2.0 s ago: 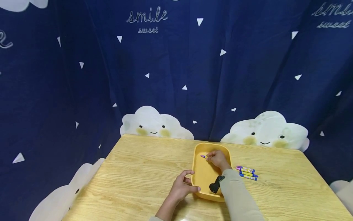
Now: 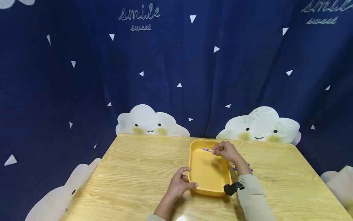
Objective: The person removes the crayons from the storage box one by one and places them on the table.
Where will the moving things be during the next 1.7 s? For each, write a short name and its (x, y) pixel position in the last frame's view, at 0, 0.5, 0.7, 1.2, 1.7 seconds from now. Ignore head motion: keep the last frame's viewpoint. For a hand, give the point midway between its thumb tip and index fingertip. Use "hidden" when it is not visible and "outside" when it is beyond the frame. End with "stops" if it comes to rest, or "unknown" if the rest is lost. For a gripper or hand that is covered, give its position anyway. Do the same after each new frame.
pink crayon: (210, 150) (224, 156) (231, 161) (240, 167) (243, 173)
right hand: (214, 151) (228, 157) (235, 161) (246, 170) (247, 175)

